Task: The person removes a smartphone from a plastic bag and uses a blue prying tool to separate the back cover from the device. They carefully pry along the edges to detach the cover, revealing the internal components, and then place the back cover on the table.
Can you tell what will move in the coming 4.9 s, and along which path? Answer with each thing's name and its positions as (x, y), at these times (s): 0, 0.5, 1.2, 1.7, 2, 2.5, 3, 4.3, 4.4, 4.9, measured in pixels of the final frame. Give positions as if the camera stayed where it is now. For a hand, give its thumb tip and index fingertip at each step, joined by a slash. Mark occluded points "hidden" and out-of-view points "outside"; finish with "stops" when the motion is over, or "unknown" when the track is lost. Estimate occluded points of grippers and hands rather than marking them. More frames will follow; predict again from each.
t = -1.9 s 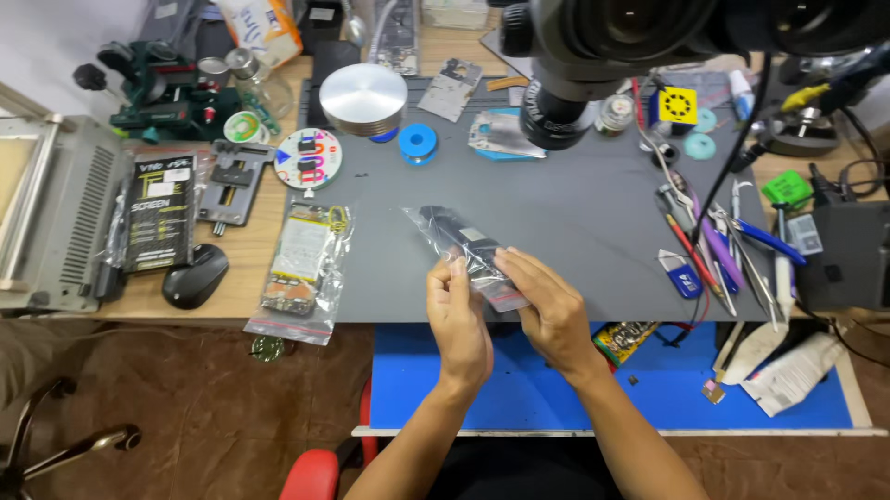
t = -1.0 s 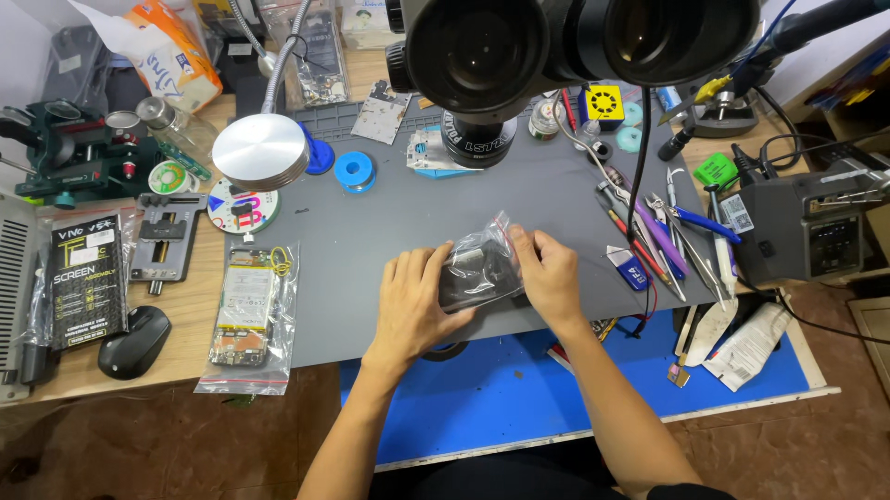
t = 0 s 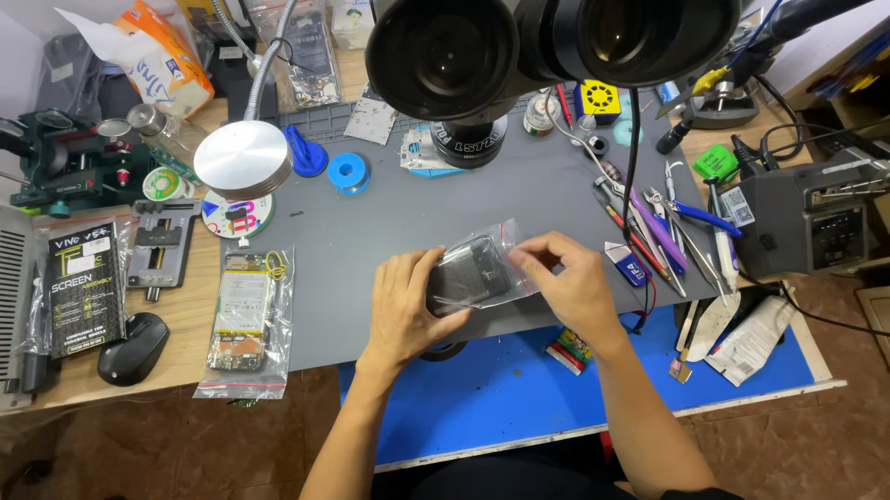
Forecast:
clear zip bag with red seal: (480, 267) (469, 278) (402, 271) (364, 310) stops
black smartphone with exposed internals: (464, 274) (469, 279) (519, 234) (486, 231) (429, 259) (424, 270) (421, 267) (421, 228) (426, 216) (515, 198)
left hand: (471, 306)/(443, 248) (467, 310)/(450, 248) (410, 302)/(367, 230) (377, 284)/(354, 253) (347, 290)/(331, 259) (345, 291)/(334, 262) (347, 291)/(335, 263) (385, 279)/(358, 244) (384, 280)/(359, 245) (377, 273)/(376, 250)
right hand: (512, 251)/(518, 253) (494, 270)/(485, 258) (562, 212)/(554, 210) (544, 219)/(542, 197) (477, 240)/(477, 217) (448, 301)/(452, 236) (454, 296)/(446, 240) (445, 227)/(440, 221) (458, 219)/(450, 212) (540, 195)/(537, 193)

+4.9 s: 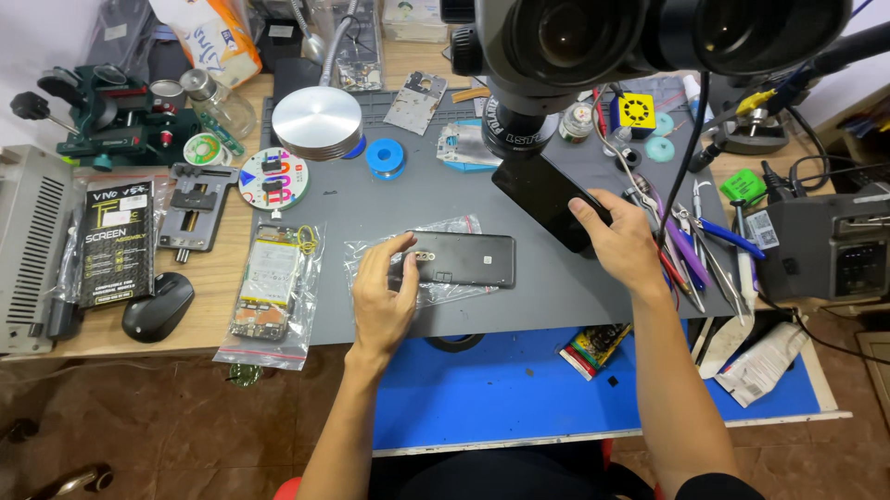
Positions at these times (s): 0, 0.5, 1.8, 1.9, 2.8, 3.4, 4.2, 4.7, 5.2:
clear zip bag with red seal: (424, 271) (424, 271) (424, 265) (427, 264) (416, 264) (404, 268) (403, 269) (430, 245) (360, 241)
black smartphone with exposed internals: (551, 199) (561, 209) stops
dark phone back cover: (460, 258) (460, 258) (539, 243) (541, 243) (544, 250) (520, 268) (463, 263) (432, 265) (363, 261)
left hand: (410, 256)/(412, 234) (364, 248)/(368, 230) (450, 238)/(435, 218) (446, 234)/(435, 226) (493, 302)/(461, 205) (491, 303)/(459, 207) (485, 299)/(466, 211) (444, 265)/(400, 191) (358, 234)/(322, 209)
right hand: (575, 198)/(571, 197) (571, 244)/(572, 222) (574, 286)/(586, 227) (576, 285)/(589, 226) (571, 291)/(586, 233) (552, 303)/(554, 244) (475, 289)/(474, 221) (486, 253)/(467, 224) (577, 238)/(606, 199)

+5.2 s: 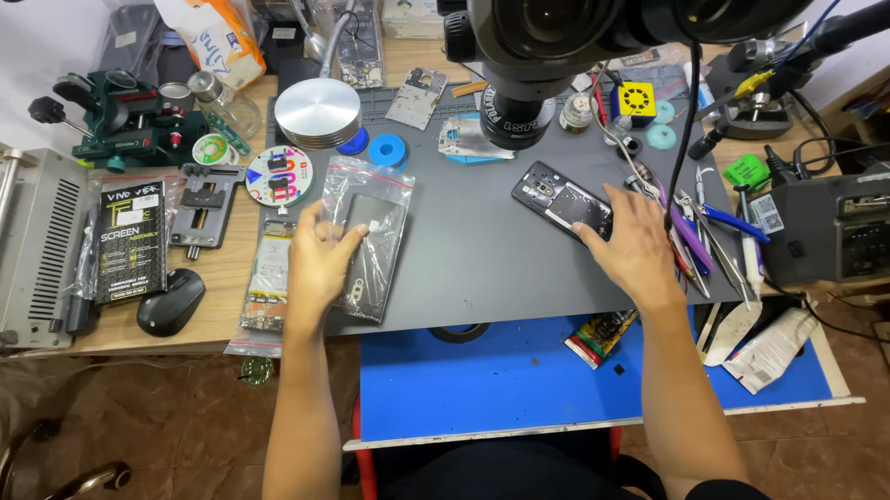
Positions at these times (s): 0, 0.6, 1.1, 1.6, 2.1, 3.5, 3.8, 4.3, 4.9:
clear zip bag with red seal: (364, 236) (373, 237) (372, 250) (372, 250) (372, 250) (371, 237) (336, 227) (365, 237) (365, 237)
black smartphone with exposed internals: (566, 204) (566, 204) (554, 214) (453, 245) (459, 229) (509, 223) (516, 223) (480, 229) (456, 242)
dark phone back cover: (367, 256) (380, 245) (374, 259) (374, 259) (374, 259) (377, 246) (342, 245) (368, 250) (368, 250)
left hand: (362, 229)/(326, 205) (399, 235)/(383, 209) (469, 267)/(467, 238) (459, 246)/(468, 228) (455, 244)/(448, 227) (396, 262)/(385, 268) (312, 263)/(317, 254) (385, 251)/(375, 222) (460, 252)/(452, 218)
right hand: (578, 228)/(607, 188) (560, 234)/(596, 194) (556, 228)/(571, 206) (467, 263)/(464, 243) (507, 233)/(495, 212) (515, 256)/(542, 216) (527, 255)/(542, 216) (521, 250)/(491, 235) (489, 268)/(475, 246)

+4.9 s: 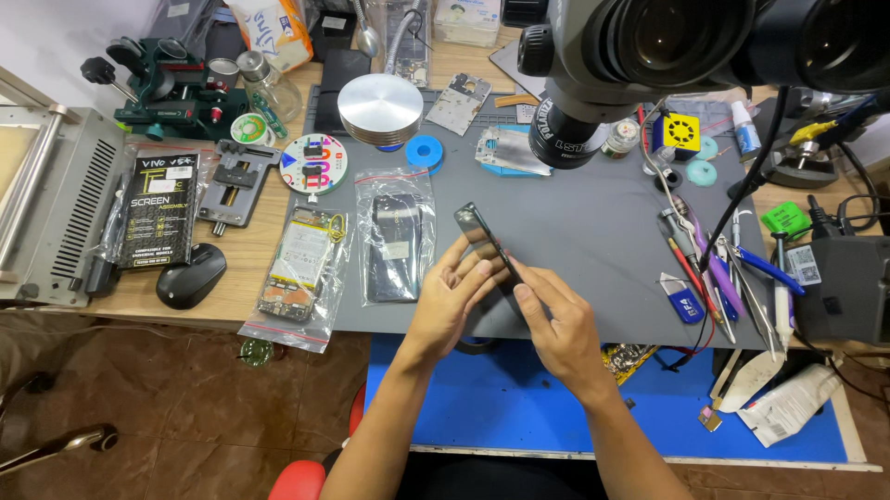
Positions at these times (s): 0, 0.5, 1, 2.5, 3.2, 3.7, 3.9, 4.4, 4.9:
black smartphone with exposed internals: (492, 253) (480, 255) (490, 258) (478, 252) (467, 247) (457, 239) (466, 247) (473, 260) (470, 260)
blue prying tool: (684, 303) (684, 303) (684, 303) (684, 303) (684, 303) (684, 303) (674, 296) (652, 294) (578, 274)
left hand: (490, 263)/(484, 226) (488, 267)/(475, 227) (505, 267)/(463, 212) (503, 265)/(451, 196) (494, 251)/(434, 198) (426, 228)/(478, 206) (433, 235)/(492, 212) (443, 246)/(504, 229) (438, 246)/(500, 233)
right hand: (520, 283)/(506, 258) (500, 296)/(495, 265) (523, 274)/(510, 264) (512, 260)/(523, 217) (502, 291)/(511, 229) (658, 304)/(680, 287) (661, 307)/(686, 278) (647, 287)/(647, 279) (565, 275)/(570, 262)

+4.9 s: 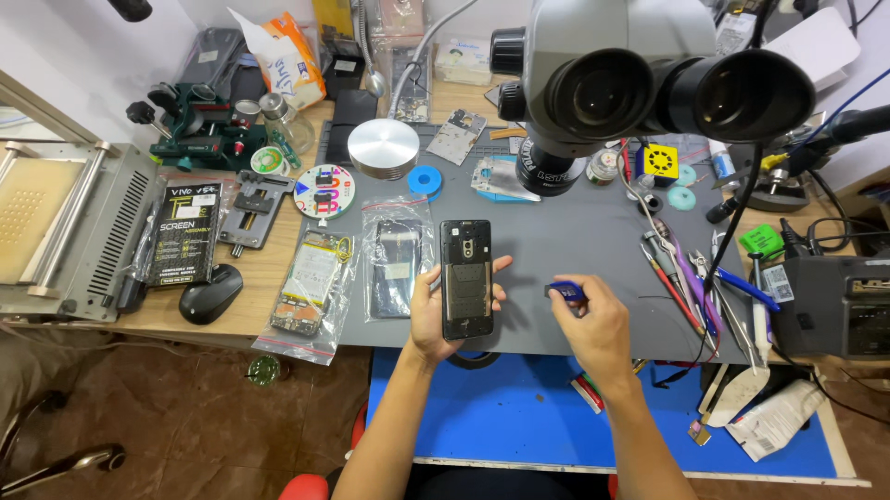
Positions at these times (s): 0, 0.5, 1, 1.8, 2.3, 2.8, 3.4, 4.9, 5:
black smartphone with exposed internals: (466, 279) (463, 280) (464, 281) (472, 285) (475, 283) (480, 282) (468, 271) (499, 258) (497, 259)
blue prying tool: (566, 292) (644, 234) (711, 144) hidden hidden hidden (539, 285) (534, 278) (533, 278)
grey stereo microscope: (591, 83) (591, 83) (592, 81) (686, 61) (678, 52) (664, 37) (629, 65) stops
round silver gooseneck lamp: (382, 146) (382, 146) (382, 146) (382, 146) (382, 146) (382, 146) (382, 146) (454, 150) (446, 157)
left hand: (437, 266)/(493, 254) (435, 268)/(490, 259) (442, 266)/(499, 267) (446, 277)/(503, 275) (452, 265)/(513, 266) (456, 266)/(514, 264) (445, 261)/(485, 242) (394, 178)/(408, 128) (391, 184)/(400, 137)
right hand: (554, 293)/(559, 281) (613, 228)/(621, 233) (679, 109)/(690, 120) (740, 84)/(747, 62) (709, 82)/(725, 71) (682, 67)/(702, 78) (506, 285)/(522, 283) (496, 302)/(518, 283) (496, 301)/(518, 283)

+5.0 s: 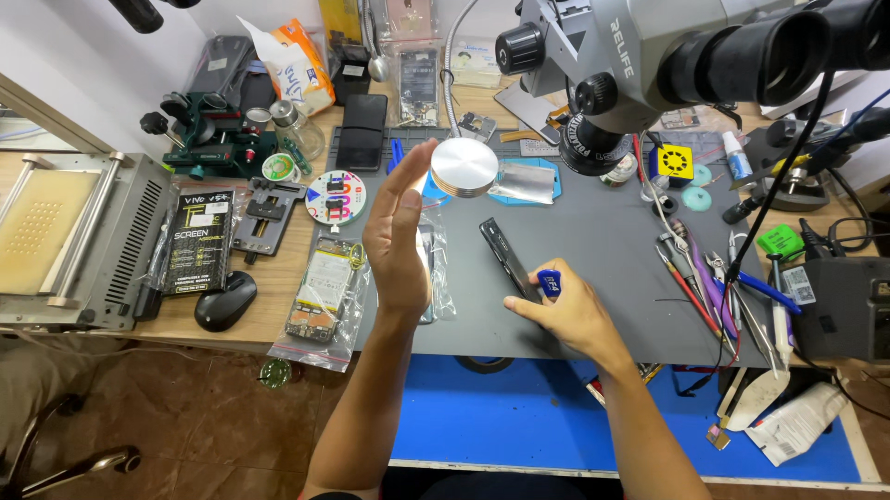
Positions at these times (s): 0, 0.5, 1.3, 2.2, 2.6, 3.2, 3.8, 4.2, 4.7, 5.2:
black smartphone with exposed internals: (512, 264) (509, 270) (502, 265) (494, 263) (491, 266) (483, 268) (487, 272) stops
blue prying tool: (549, 283) (549, 286) (541, 284) (561, 296) (563, 294) (577, 285) (556, 305) (545, 312) (548, 311) (575, 316)
left hand: (411, 194)/(418, 146) (502, 276)/(469, 217) (503, 274)/(475, 220) (508, 281)/(467, 230) (512, 284)/(477, 250) (512, 284)/(466, 249) (518, 289)/(474, 256) (521, 288)/(471, 255) (518, 291)/(456, 254) (512, 283)/(451, 251)
right hand: (511, 306)/(533, 287) (513, 305)/(529, 287) (506, 305)/(522, 286) (526, 307)/(536, 289) (526, 302)/(534, 292) (586, 271)/(548, 266) (528, 296)/(529, 293) (530, 296)/(530, 295) (525, 297)/(527, 296) (546, 299)/(548, 296)

